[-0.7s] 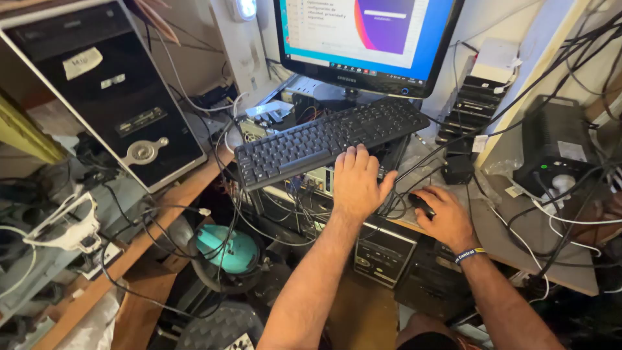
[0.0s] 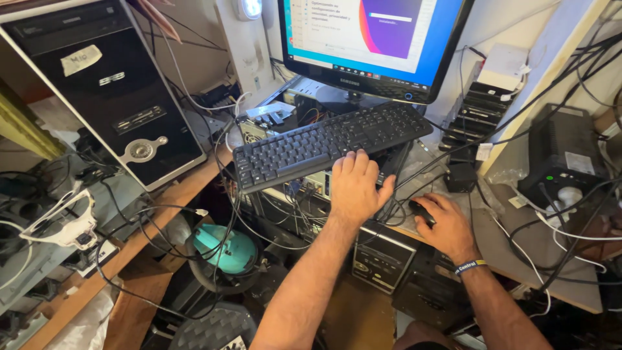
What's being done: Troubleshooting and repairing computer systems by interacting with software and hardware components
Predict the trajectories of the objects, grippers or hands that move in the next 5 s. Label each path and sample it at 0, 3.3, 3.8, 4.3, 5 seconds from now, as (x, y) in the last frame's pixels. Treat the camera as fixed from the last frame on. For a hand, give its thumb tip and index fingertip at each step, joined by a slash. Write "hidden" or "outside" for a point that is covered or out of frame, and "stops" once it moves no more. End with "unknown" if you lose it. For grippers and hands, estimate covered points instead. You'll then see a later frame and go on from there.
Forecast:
black computer mouse: (422, 213) outside hidden hidden hidden
right hand: (415, 217)/(415, 196) outside outside outside outside

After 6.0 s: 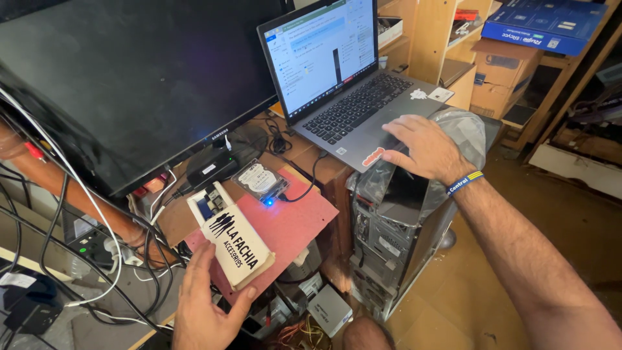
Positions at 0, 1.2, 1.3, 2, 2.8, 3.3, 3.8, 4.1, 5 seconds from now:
left hand: (249, 290)/(211, 245) (261, 277)/(247, 246) (261, 277)/(247, 247) (261, 276)/(246, 246) (258, 275)/(242, 244) (259, 274)/(244, 244) (260, 274)/(244, 242) (283, 270)/(263, 235) (364, 167)/(355, 169)
right hand: (384, 157)/(386, 128) (385, 177)/(383, 144) (387, 178)/(384, 145) (387, 171)/(390, 138) (390, 163)/(393, 123) (384, 157)/(386, 119) (384, 157)/(389, 119) (392, 154)/(397, 116) (412, 136)/(411, 124)

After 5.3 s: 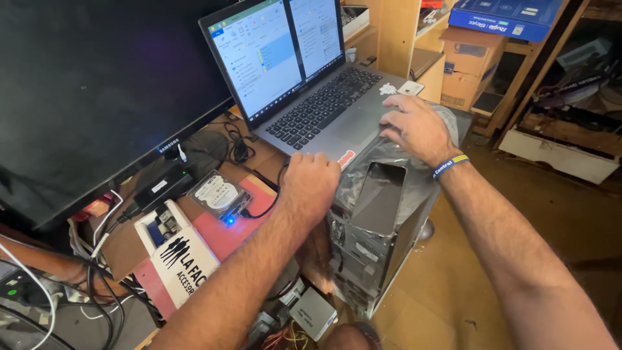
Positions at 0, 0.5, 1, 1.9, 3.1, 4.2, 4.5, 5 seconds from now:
right hand: (385, 133)/(383, 122) (378, 139)/(379, 115) (366, 158)/(353, 126) (368, 152)/(362, 123) (388, 133)/(385, 113) (367, 153)/(353, 123) (370, 149)/(359, 122) (369, 147)/(363, 120)

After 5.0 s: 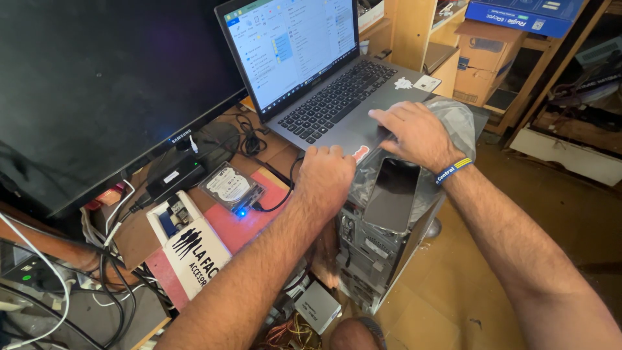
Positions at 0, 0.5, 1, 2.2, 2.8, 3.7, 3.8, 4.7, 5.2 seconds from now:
left hand: (351, 165)/(343, 169) (349, 166)/(343, 169) (346, 167)/(344, 169) (348, 168)/(344, 169) (345, 170)/(344, 169) (356, 166)/(352, 158) (358, 159)/(354, 156) (361, 163)/(366, 148) (360, 157)/(366, 147)

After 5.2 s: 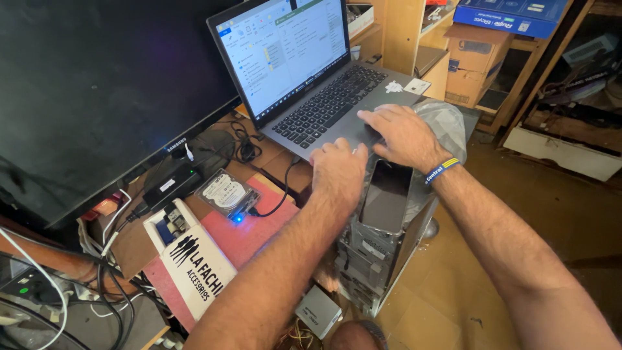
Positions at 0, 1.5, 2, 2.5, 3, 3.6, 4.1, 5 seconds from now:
left hand: (352, 162)/(357, 152) (357, 157)/(356, 156) (354, 156)/(348, 160) (358, 162)/(360, 155) (359, 168)/(360, 150) (358, 160)/(360, 151) (356, 161)/(359, 150) (357, 173)/(351, 145)

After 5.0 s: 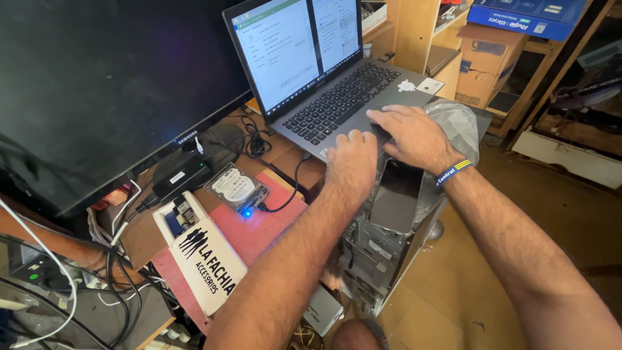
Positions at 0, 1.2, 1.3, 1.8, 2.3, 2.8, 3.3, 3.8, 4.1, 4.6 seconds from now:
left hand: (368, 172)/(363, 143) (365, 159)/(366, 156) (364, 159)/(366, 156) (365, 158)/(366, 154) (365, 159)/(367, 154) (365, 160)/(367, 154) (369, 164)/(366, 155) (367, 160)/(367, 154) stops
right hand: (385, 144)/(371, 115) (390, 145)/(383, 111) (389, 145)/(383, 111) (404, 134)/(404, 109) (401, 133)/(401, 117) (400, 135)/(400, 112) (389, 149)/(379, 116) (390, 146)/(383, 117) stops

